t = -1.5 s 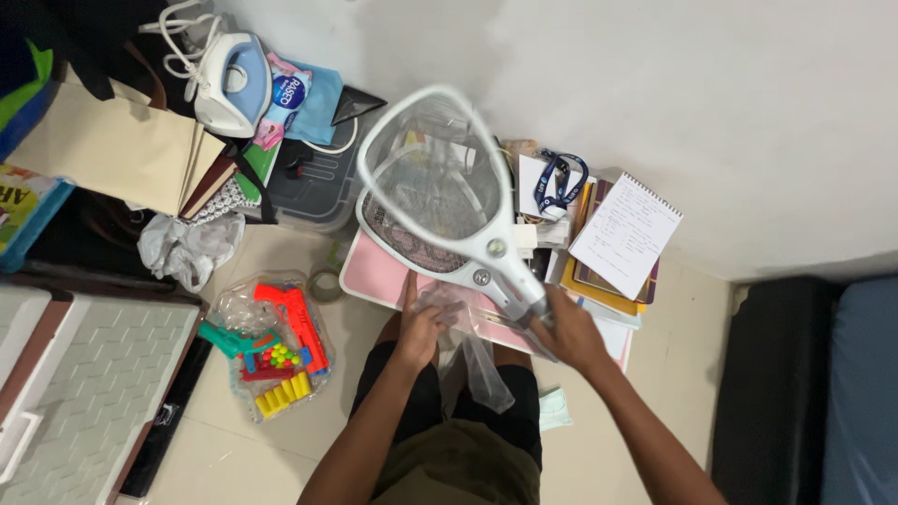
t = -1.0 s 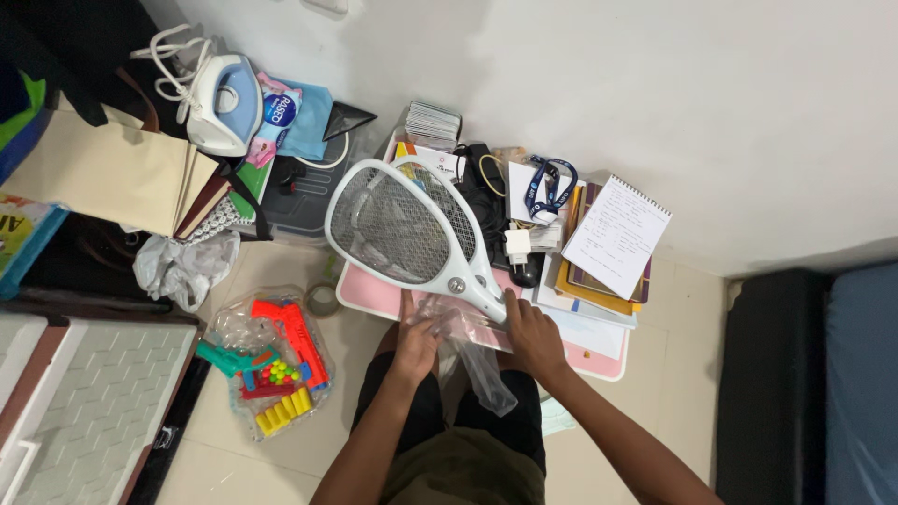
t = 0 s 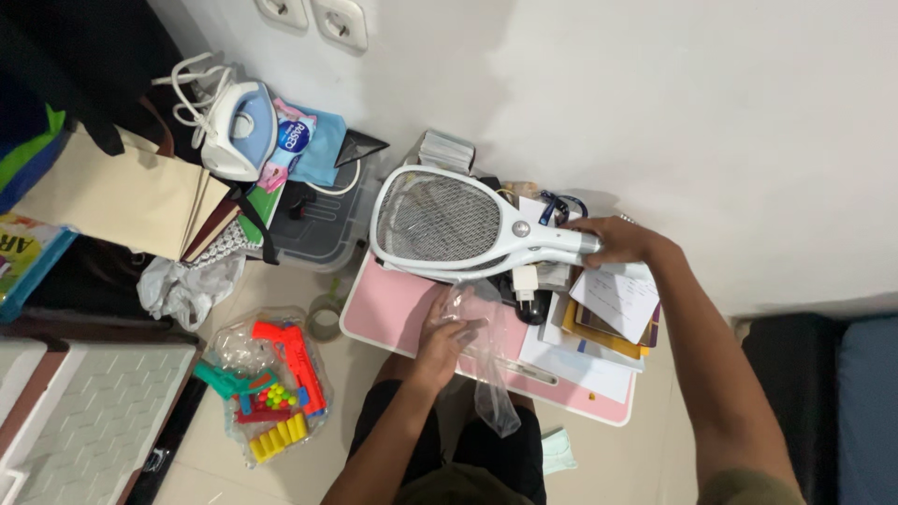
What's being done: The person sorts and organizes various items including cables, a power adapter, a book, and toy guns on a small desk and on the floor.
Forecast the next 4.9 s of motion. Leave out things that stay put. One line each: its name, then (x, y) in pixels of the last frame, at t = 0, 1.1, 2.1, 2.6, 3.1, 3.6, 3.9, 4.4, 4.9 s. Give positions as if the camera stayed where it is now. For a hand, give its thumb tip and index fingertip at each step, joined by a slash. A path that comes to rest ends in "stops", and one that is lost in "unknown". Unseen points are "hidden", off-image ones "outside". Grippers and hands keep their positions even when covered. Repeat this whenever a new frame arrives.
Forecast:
white electric mosquito racket: (480, 227) (486, 224) (504, 210) stops
clear plastic bag: (480, 351) (451, 362) (420, 433) (383, 422) (382, 423) (331, 446) (332, 456) (327, 446) (328, 446)
clear plastic tray of toy guns and ammo: (267, 386) (267, 386) (266, 380) (260, 381) (281, 411) (288, 408) stops
small dark red toy pistol with blue grip: (261, 414) (261, 414) (261, 414) (252, 405) (275, 443) stops
yellow foam dart: hidden hidden hidden (200, 425) (227, 448) (241, 446) (248, 445) (242, 443) (270, 457)
yellow foam dart: hidden hidden hidden (218, 435) (216, 478) stops
left hand: (462, 324)/(455, 286) (432, 324)/(425, 286) (276, 410)/(256, 461) (264, 422)/(269, 418) (289, 456)/(271, 485) (242, 453)/(220, 436) (253, 445)/(235, 445) (259, 435)/(235, 436) (285, 460)/(263, 467)
right hand: (591, 269)/(566, 234) (580, 278)/(594, 223) (425, 432)/(429, 404) (393, 427)/(393, 401) (392, 426)/(390, 406) (322, 432)/(324, 414) (322, 438)/(322, 422) stops

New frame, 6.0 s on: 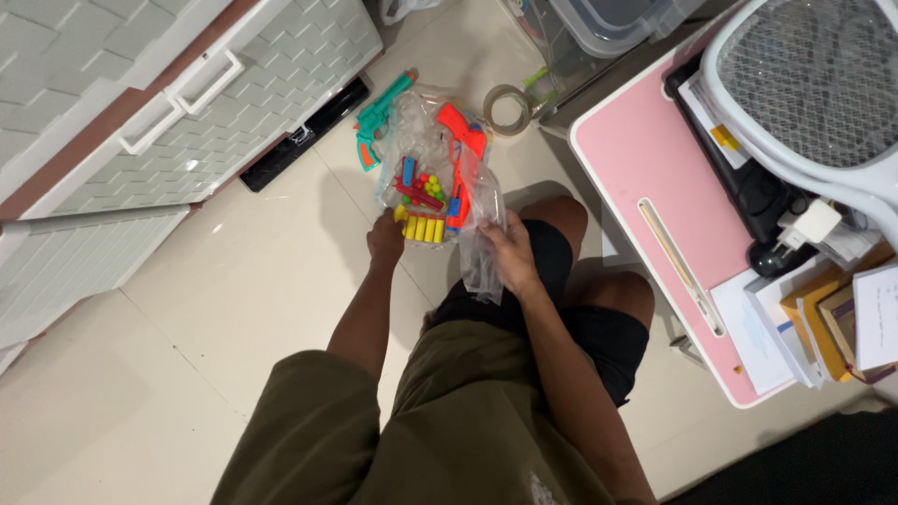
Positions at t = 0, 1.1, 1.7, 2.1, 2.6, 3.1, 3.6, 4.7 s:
clear plastic bag: (481, 241) (482, 237) (483, 237) (653, 258) (610, 260) (604, 271) (635, 275) (649, 397)
left hand: (403, 219)/(394, 214) (394, 228)/(395, 212) (406, 220)/(404, 212) (464, 214)/(467, 204) (632, 277)/(637, 253) (627, 278)/(630, 274) (634, 321)/(653, 305) (398, 191)/(376, 175)
right hand: (485, 224)/(485, 213) (485, 221)/(486, 208) (495, 228)/(498, 207) (695, 276)/(721, 255) (660, 307)/(708, 286) (665, 324)/(679, 327) (699, 346)/(701, 342) (472, 206)/(478, 184)

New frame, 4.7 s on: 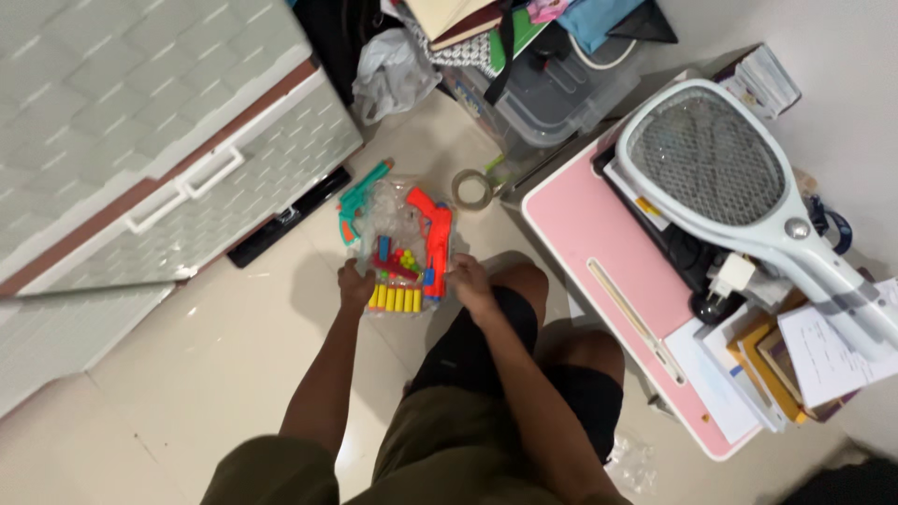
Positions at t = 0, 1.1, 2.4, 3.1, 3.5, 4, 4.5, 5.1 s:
clear plastic tray of toy guns and ammo: (401, 247) (414, 232) (617, 292) (618, 294) (618, 294) (618, 294) (618, 294) (635, 306)
teal toy revolver: (356, 196) (356, 196) (367, 187) (378, 200) (417, 216) (427, 231) (660, 309) (702, 310)
small dark red toy pistol with blue grip: (394, 265) (395, 246) (625, 268) stops
left hand: (374, 261)/(353, 248) (372, 215)/(376, 207) (394, 214)/(360, 192) (401, 211)/(366, 212) (438, 234)/(416, 217) (450, 259)/(426, 247) (646, 344)/(637, 305) (616, 291)/(631, 256)
right hand: (440, 270)/(446, 252) (462, 283)/(483, 250) (585, 331)/(587, 321) (581, 348)/(567, 338) (574, 366)/(563, 351) (551, 375)/(553, 358) (673, 366)/(679, 353) (751, 342)/(744, 331)

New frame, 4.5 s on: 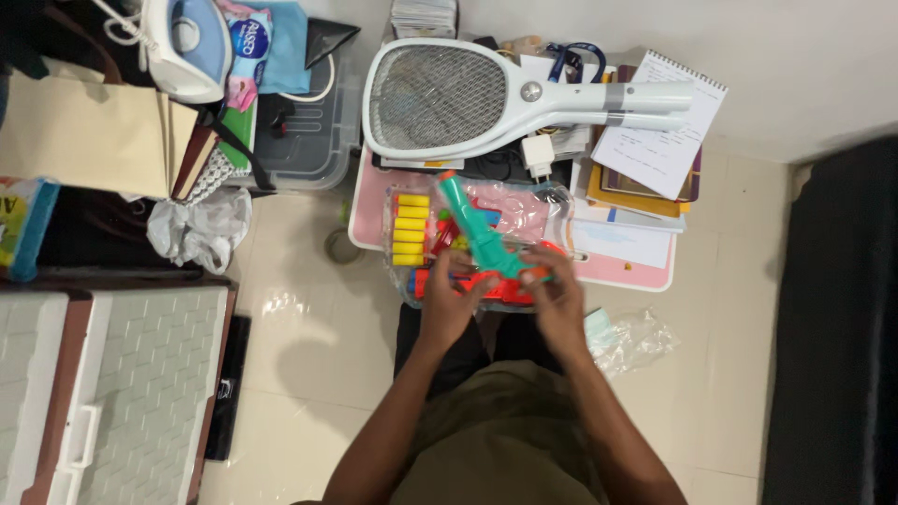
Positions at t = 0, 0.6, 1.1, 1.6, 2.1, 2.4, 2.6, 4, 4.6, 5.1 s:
teal toy revolver: (487, 241) (525, 211) (500, 224) (488, 224) (492, 226) (486, 215) stops
small dark red toy pistol with blue grip: (449, 233) (447, 234) (419, 226) (411, 221) (414, 218) (402, 204) (384, 214) (541, 249) (494, 266) (484, 259)
left hand: (492, 279)/(465, 255) (450, 254)/(435, 222) (426, 245)/(405, 232) (424, 237)/(404, 224) (428, 233)/(404, 220) (412, 220)/(397, 201) (398, 230)/(379, 213) (449, 295)/(449, 286) (445, 297)/(447, 289) (479, 286)/(475, 260)
right hand: (526, 277)/(526, 262) (575, 204)/(565, 200) (546, 216)/(536, 212) (518, 234)/(507, 215) (506, 251)/(513, 223) (506, 247)/(508, 215) (515, 242)/(512, 212) (546, 283)/(565, 275) (526, 292)/(521, 281) (524, 290)/(504, 269)

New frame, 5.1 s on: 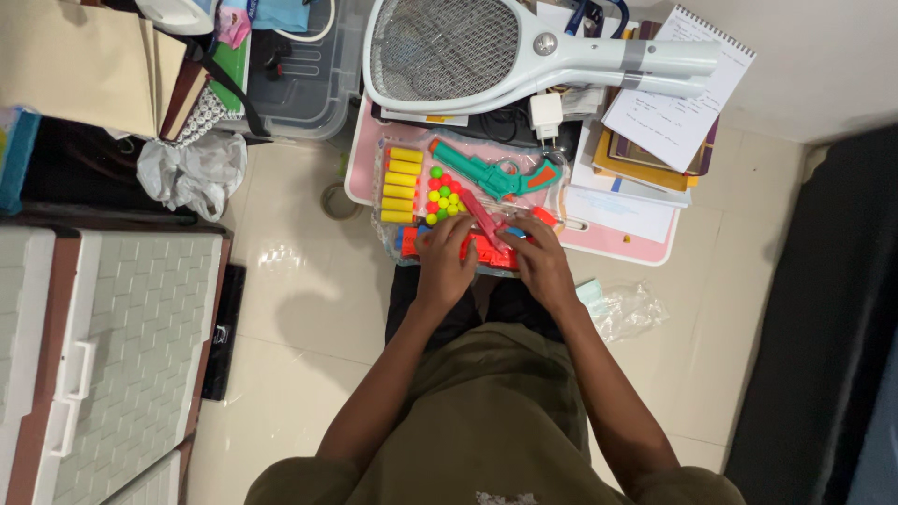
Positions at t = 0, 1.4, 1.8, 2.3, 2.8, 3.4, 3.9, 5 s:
small dark red toy pistol with blue grip: (481, 219) (570, 227) (499, 231) (510, 224) (476, 207) (466, 220) (471, 246) (400, 269)
left hand: (474, 246)/(472, 220) (448, 261)/(433, 240) (465, 252)/(462, 229) (481, 234)/(477, 210) (463, 224)/(458, 205) (461, 229)/(457, 209) (472, 269)/(460, 244) (392, 283)/(398, 264)
right hand: (519, 253)/(501, 231) (581, 257)/(583, 244) (541, 241)/(523, 233) (548, 233)/(529, 219) (513, 230)/(501, 214) (505, 243)/(492, 226) (492, 282)/(495, 264) (480, 275)/(482, 231)

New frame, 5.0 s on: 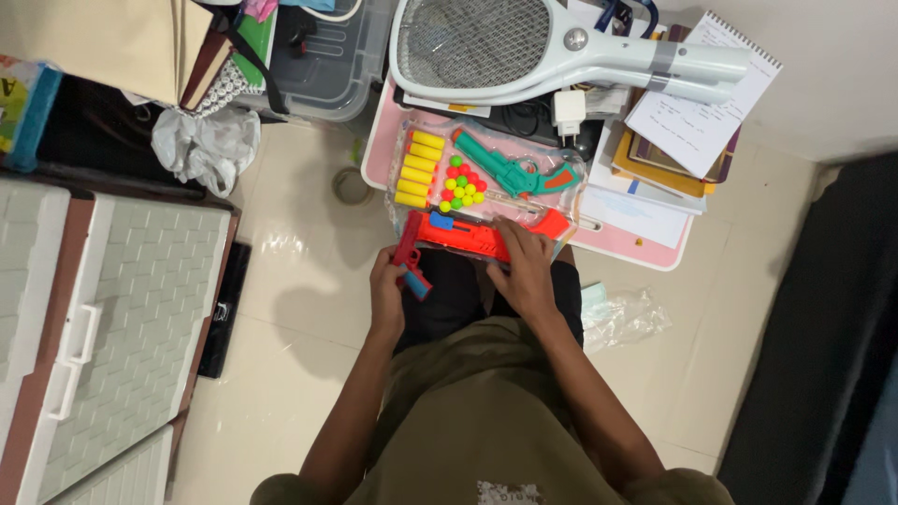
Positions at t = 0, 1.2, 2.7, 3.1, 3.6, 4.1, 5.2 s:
small dark red toy pistol with blue grip: (410, 255) (442, 241) (431, 248) (455, 251) (460, 252) (443, 248) (439, 250)
left hand: (401, 269)/(408, 250) (437, 252)/(439, 229) (420, 257)/(425, 236) (440, 257)/(444, 244) (446, 258)/(455, 246) (427, 251)/(433, 235) (425, 254)/(436, 242)
right hand: (491, 267)/(497, 221) (546, 212)/(577, 201) (553, 201)/(570, 204) (568, 201)/(584, 192) (525, 226)/(526, 196) (546, 243)/(548, 234) (540, 219)/(527, 220)

